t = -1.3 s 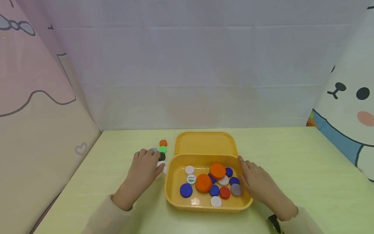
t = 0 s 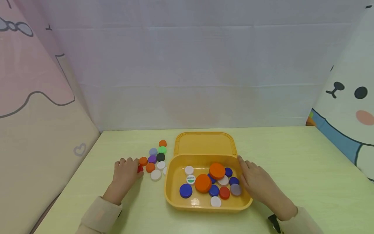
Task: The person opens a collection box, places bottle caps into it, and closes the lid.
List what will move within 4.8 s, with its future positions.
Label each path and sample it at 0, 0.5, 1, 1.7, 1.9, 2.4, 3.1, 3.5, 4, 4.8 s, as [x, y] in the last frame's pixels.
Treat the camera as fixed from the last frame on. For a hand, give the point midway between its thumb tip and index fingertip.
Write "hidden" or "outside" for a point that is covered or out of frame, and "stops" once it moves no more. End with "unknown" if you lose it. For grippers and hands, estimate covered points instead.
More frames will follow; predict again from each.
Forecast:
red bottle cap: [140, 169] [139, 170] [147, 164] [177, 167] [183, 171] [184, 178] [181, 176] stops
left hand: [139, 170] [137, 173] [147, 167] [176, 169] [182, 173] [182, 179] [181, 178] [179, 174] [162, 163] [153, 176]

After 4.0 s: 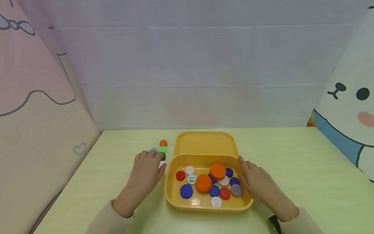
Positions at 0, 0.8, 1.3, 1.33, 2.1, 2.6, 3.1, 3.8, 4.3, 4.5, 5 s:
wide white bottle cap: [156, 174] [156, 174] [157, 174] [157, 174] [158, 173] [156, 170] [163, 164] [189, 181] [193, 192] stops
left hand: [163, 163] [154, 175] [154, 177] [154, 177] [156, 175] [154, 172] [162, 166] [188, 183] [193, 193] stops

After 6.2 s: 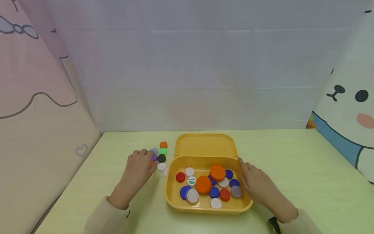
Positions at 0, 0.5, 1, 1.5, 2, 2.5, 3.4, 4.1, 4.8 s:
orange bottle cap: [144, 162] [144, 162] [145, 162] [144, 162] [143, 161] [151, 158] [181, 167] [185, 180] [184, 182]
left hand: [155, 161] [143, 161] [142, 164] [142, 165] [141, 164] [149, 161] [179, 169] [183, 180] [182, 181]

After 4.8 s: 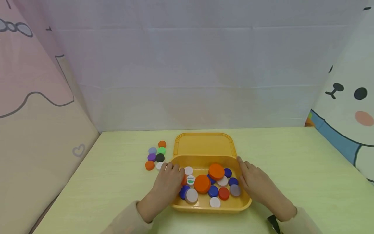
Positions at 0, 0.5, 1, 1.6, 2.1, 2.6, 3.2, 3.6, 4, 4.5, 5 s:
orange bottle cap: [150, 165] [150, 165] [150, 165] [150, 165] [150, 165] [150, 165] [157, 160] [174, 159] [190, 167] [193, 171] [193, 173]
left hand: [181, 180] [181, 176] [164, 162] [149, 163] [148, 167] [147, 167] [156, 162] [173, 163] [188, 169] [191, 174] [190, 174]

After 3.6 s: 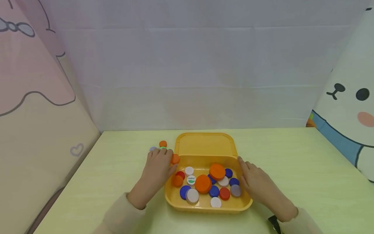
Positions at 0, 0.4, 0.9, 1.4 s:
orange bottle cap: [175, 159] [191, 166] [194, 171] [194, 172]
left hand: [174, 162] [189, 169] [192, 174] [190, 173]

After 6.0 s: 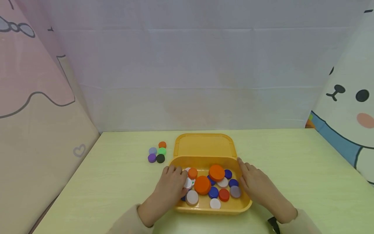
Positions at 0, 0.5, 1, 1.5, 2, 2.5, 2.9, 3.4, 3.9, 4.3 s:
small white bottle cap: [164, 172] [164, 172] [164, 172] [164, 172] [164, 172] [164, 172] [164, 171] [162, 165] [166, 160] [180, 170]
left hand: [186, 184] [185, 180] [172, 162] [164, 165] [166, 170] [167, 173] [165, 173] [161, 168] [165, 164] [178, 173]

